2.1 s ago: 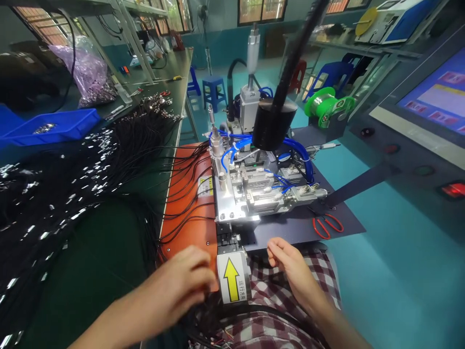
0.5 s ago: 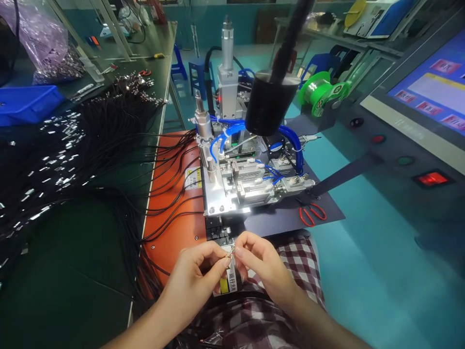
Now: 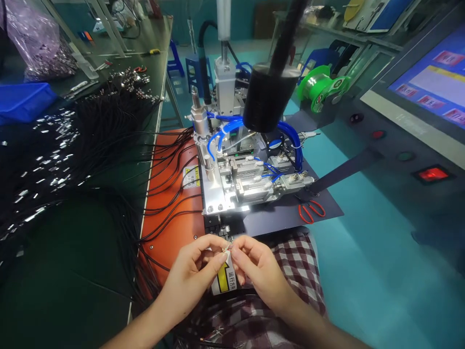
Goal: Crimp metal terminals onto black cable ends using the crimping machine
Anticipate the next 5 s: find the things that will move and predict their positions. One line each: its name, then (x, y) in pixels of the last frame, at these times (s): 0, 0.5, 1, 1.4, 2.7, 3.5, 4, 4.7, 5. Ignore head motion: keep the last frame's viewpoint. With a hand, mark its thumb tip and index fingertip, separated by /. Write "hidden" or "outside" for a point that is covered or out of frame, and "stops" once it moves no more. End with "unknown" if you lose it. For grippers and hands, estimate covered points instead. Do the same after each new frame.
black cable with stripped wire ends: (225, 251) (225, 252) (224, 251) (223, 252) (224, 256) (224, 255) (227, 251) (225, 229) (226, 229)
left hand: (231, 254)/(231, 255) (227, 251)/(228, 254) (226, 249)/(223, 255) (225, 250)/(222, 255) (225, 253)/(224, 256) (228, 253)/(223, 258) (228, 253)/(230, 254) (211, 236)/(228, 228) (213, 237)/(225, 228)
right hand: (230, 249)/(233, 259) (229, 252)/(232, 262) (229, 254)/(231, 265) (233, 251)/(232, 256) (230, 248)/(232, 255) (231, 251)/(230, 258) (232, 242)/(235, 252) (230, 223)/(234, 232) (230, 222)/(235, 233)

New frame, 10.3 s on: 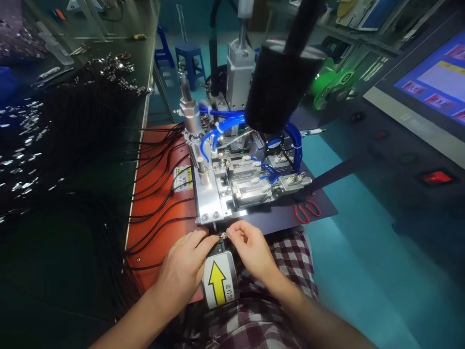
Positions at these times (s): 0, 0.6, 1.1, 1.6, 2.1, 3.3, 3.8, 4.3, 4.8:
black cable with stripped wire ends: (220, 237) (220, 236) (220, 236) (221, 235) (220, 239) (223, 236) (222, 235) (192, 249) (192, 246)
left hand: (207, 247)/(218, 239) (201, 248)/(217, 238) (202, 246)/(219, 238) (201, 245)/(218, 238) (196, 259)/(216, 241) (211, 254)/(222, 239) (212, 251)/(223, 237) (185, 279)/(191, 250) (181, 276)/(188, 246)
right hand: (228, 229)/(230, 238) (225, 230)/(230, 238) (227, 229)/(230, 237) (226, 228)/(229, 237) (228, 226)/(231, 240) (225, 228)/(229, 239) (225, 227)/(229, 238) (225, 230)/(227, 240) (249, 227)/(244, 237)

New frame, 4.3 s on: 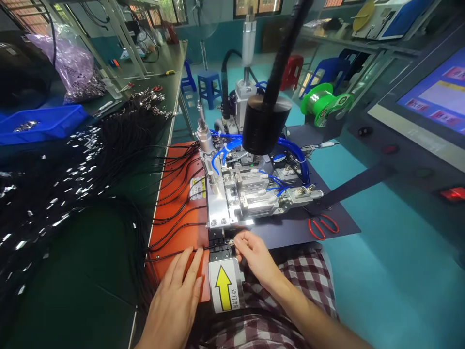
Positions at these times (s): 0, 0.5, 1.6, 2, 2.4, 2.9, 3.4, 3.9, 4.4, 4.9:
black cable with stripped wire ends: (203, 249) (204, 248) (192, 227) stops
black cable with stripped wire ends: hidden hidden (216, 267) (228, 266) (227, 264) (229, 262) (226, 267) (225, 271) (224, 261) (228, 263)
left hand: (196, 278)/(202, 251) (193, 275)/(201, 248) (210, 271)/(218, 258) (231, 268)/(239, 264) (231, 270)/(234, 254) (235, 266)/(236, 256) (230, 268)/(229, 266) (227, 272)/(228, 279) (227, 266)/(225, 271) (231, 262)/(230, 266)
right hand: (233, 235)/(236, 245) (256, 236)/(252, 245) (236, 267)/(236, 275) (245, 257)/(242, 270) (239, 258)/(245, 273) (232, 265)/(235, 274) (237, 265)/(240, 277) (229, 264)/(231, 271) (235, 260)/(238, 269) (229, 267)/(232, 277)

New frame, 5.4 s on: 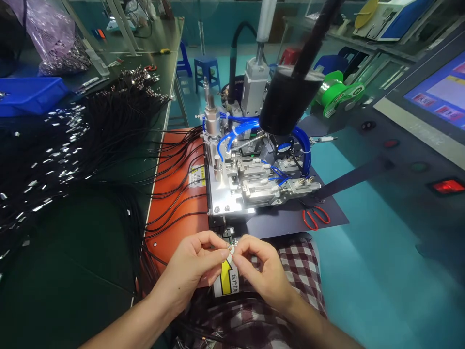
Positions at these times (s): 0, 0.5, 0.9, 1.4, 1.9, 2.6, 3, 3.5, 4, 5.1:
black cable with stripped wire ends: (229, 249) (229, 251) (230, 250) (232, 251) (233, 253) (232, 252) (233, 252) (233, 251) (233, 252) (236, 257)
left hand: (232, 248)/(226, 254) (235, 249)/(228, 257) (236, 248)/(228, 256) (238, 250)/(232, 253) (238, 254)/(232, 255) (239, 253)/(234, 255) (240, 254)/(234, 256) (239, 253)/(232, 255) (238, 254)/(231, 256) (237, 256)/(233, 259)
right hand: (234, 255)/(238, 266) (234, 249)/(233, 254) (236, 245)/(236, 250) (236, 250)/(238, 253) (242, 248)/(242, 254) (236, 252)/(238, 254) (237, 250)/(240, 256) (242, 254)/(238, 252) (242, 247)/(240, 248) (240, 247)/(240, 256)

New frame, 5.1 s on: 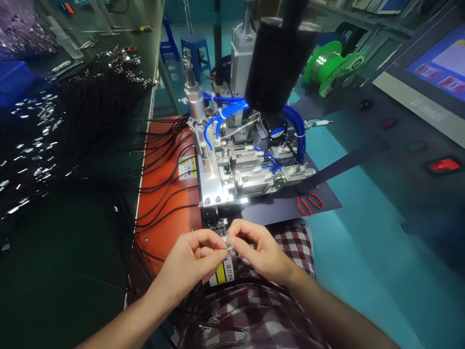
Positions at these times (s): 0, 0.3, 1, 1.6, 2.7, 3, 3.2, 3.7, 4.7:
black cable with stripped wire ends: (227, 249) (226, 248) (225, 242) (225, 241) (224, 243) (223, 242) (224, 242) (223, 241) (223, 222)
left hand: (228, 248)/(225, 251) (228, 247)/(224, 252) (230, 247)/(227, 248) (230, 241)/(224, 244) (227, 241)/(223, 249) (227, 241)/(222, 249) (227, 240)/(222, 249) (227, 240)/(221, 249) (212, 231)/(225, 224)
right hand: (231, 239)/(231, 247) (234, 232)/(234, 240) (227, 239)/(230, 247) (229, 237)/(232, 248) (228, 242)/(232, 247) (229, 240)/(231, 247) (228, 241)/(232, 247) (230, 239)/(230, 248) (229, 217)/(232, 225)

